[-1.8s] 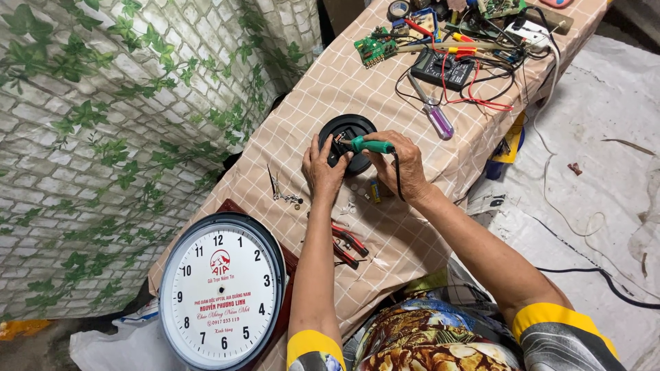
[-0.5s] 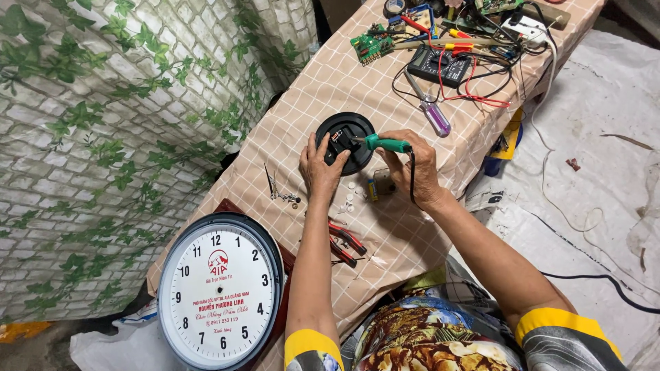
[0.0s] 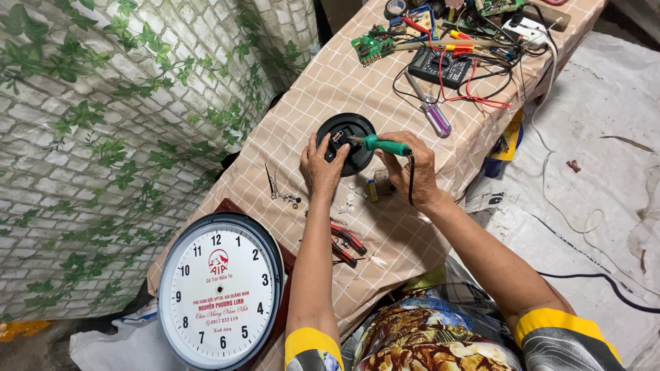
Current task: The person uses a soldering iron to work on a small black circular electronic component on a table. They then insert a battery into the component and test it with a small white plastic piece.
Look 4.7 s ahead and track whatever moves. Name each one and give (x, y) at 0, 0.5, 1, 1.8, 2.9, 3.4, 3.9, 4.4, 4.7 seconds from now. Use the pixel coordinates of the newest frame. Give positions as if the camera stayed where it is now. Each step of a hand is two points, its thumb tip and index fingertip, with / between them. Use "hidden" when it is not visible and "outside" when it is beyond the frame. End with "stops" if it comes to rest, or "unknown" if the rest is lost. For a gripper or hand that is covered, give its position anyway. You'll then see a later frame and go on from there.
green-handled soldering iron: (383, 144) (369, 142) (367, 144) (367, 143) (372, 143) (370, 146) (366, 146) stops
right hand: (374, 148)/(376, 138) (362, 146)/(362, 136) (359, 146)/(361, 135) (360, 146)/(360, 135) (365, 144)/(367, 135) (362, 148)/(364, 138) (359, 150)/(361, 139) stops

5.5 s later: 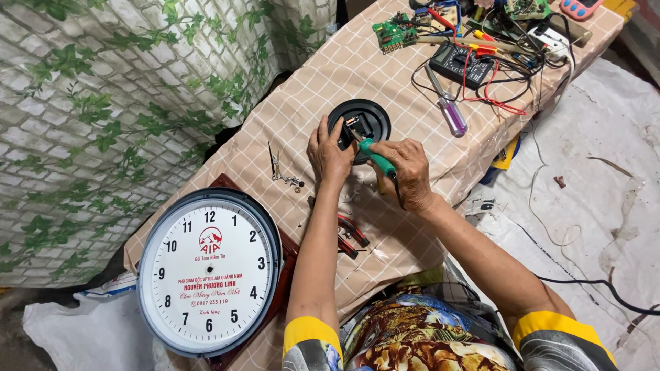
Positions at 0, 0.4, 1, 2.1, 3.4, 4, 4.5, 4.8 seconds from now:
green-handled soldering iron: (374, 155) (378, 156) (376, 154) (380, 142) stops
right hand: (368, 160)/(370, 148) (374, 162)/(375, 150) (372, 160)/(373, 147) (375, 147)/(378, 135) stops

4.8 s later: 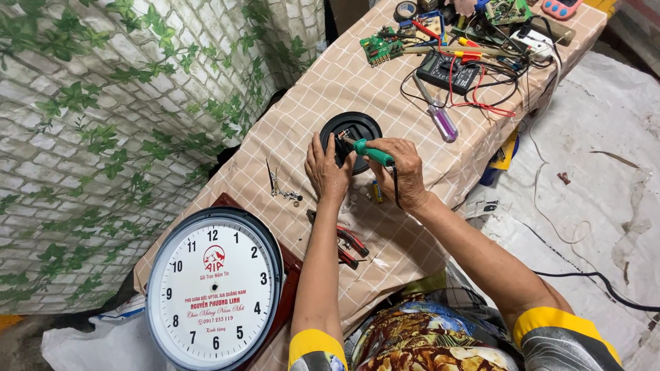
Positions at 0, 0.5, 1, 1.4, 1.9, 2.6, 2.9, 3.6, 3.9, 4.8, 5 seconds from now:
green-handled soldering iron: (370, 151) (371, 153) (374, 152) (401, 137) (431, 127) (427, 81) (428, 27) (427, 46) stops
left hand: (357, 153)/(332, 135) (357, 153)/(332, 134) (357, 153)/(331, 134) (355, 153)/(331, 134) (336, 137)/(326, 131) (408, 67)/(411, 74) (413, 13)/(411, 26) (417, 37)/(409, 49) (418, 37)/(414, 52) (358, 156)/(343, 129) (358, 156)/(342, 131)
right hand: (365, 155)/(366, 144) (367, 158)/(368, 146) (368, 156)/(369, 145) (394, 139)/(398, 128) (423, 136)/(424, 127) (473, 91)/(457, 84) (478, 83)/(476, 71) (466, 84)/(462, 72) (445, 76)/(446, 61) (375, 158)/(371, 143) (377, 160)/(373, 147)

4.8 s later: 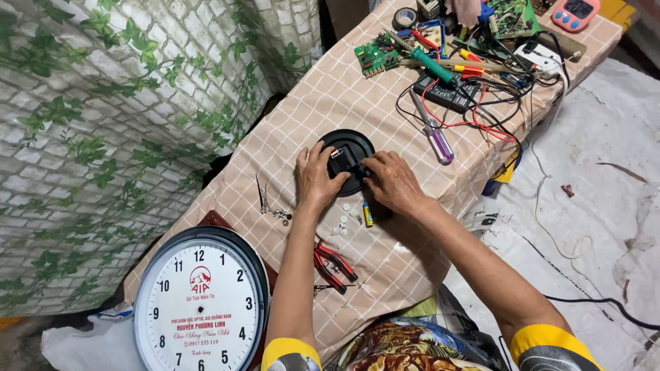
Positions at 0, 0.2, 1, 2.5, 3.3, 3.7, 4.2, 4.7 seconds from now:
small circuit piece with copper coil: (337, 155) (337, 155) (337, 164) (369, 188) (357, 200) (355, 199) (350, 208) (351, 209)
left hand: (349, 176)/(333, 147) (349, 176)/(332, 149) (344, 183)/(334, 157) (350, 186)/(326, 155) (355, 212)/(353, 208) (336, 208)/(332, 207) (331, 220)/(332, 215) (335, 234)/(332, 228)
right hand: (366, 180)/(362, 164) (367, 183)/(364, 169) (345, 171)/(343, 159) (370, 197)/(370, 182) (362, 206)/(361, 194) (360, 207)/(360, 194) (356, 218)/(350, 207) (347, 221)/(343, 221)

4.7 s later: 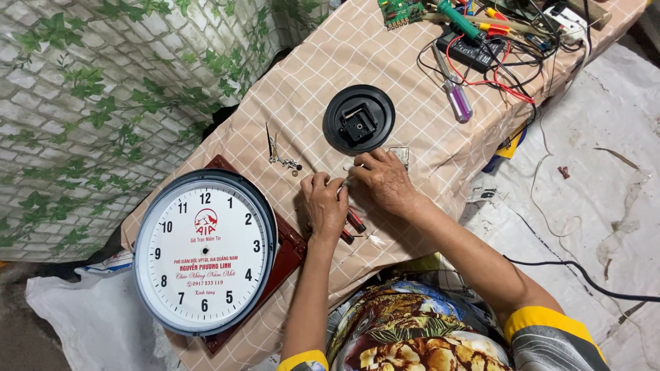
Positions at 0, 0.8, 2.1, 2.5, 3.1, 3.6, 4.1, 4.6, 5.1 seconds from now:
small white plastic gear: hidden hidden hidden (353, 126) (357, 120) (358, 115) (360, 113) (353, 112) (365, 112)
left hand: (345, 190)/(342, 184) (358, 144)/(344, 117) (347, 183)/(346, 180) (350, 125)/(350, 125) (350, 117)/(353, 119) (356, 116)/(353, 116) (360, 114)/(357, 114) (361, 125)/(337, 95) (362, 127)/(351, 102)
right hand: (359, 176)/(355, 176) (370, 124)/(366, 119) (370, 157)/(370, 151) (377, 165)/(379, 161) (384, 166)/(385, 161) (385, 155)/(386, 150) (383, 146)/(384, 141) (376, 118)/(376, 110) (371, 113)/(369, 105)

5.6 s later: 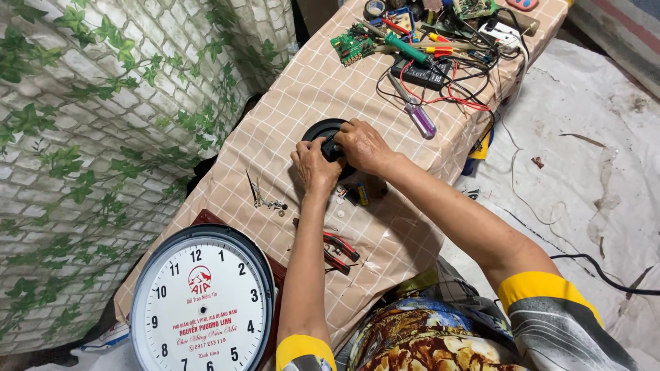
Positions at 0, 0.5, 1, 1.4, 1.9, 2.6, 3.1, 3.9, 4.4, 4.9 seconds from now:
left hand: (342, 158)/(324, 140) (332, 161)/(325, 142) (332, 164)/(325, 140) (341, 154)/(325, 141) (342, 156)/(318, 135) (344, 157)/(322, 137) (338, 156)/(318, 139) (338, 157)/(321, 140) (331, 169)/(319, 153) (333, 200)/(330, 197)
right hand: (342, 144)/(341, 145) (342, 145)/(340, 148) (343, 153)/(341, 149) (340, 143)/(339, 146) (340, 144)/(335, 141) (340, 147)/(336, 145) (346, 147)/(342, 151) (346, 158)/(333, 149) (363, 197)/(359, 190) (361, 199)/(356, 195)

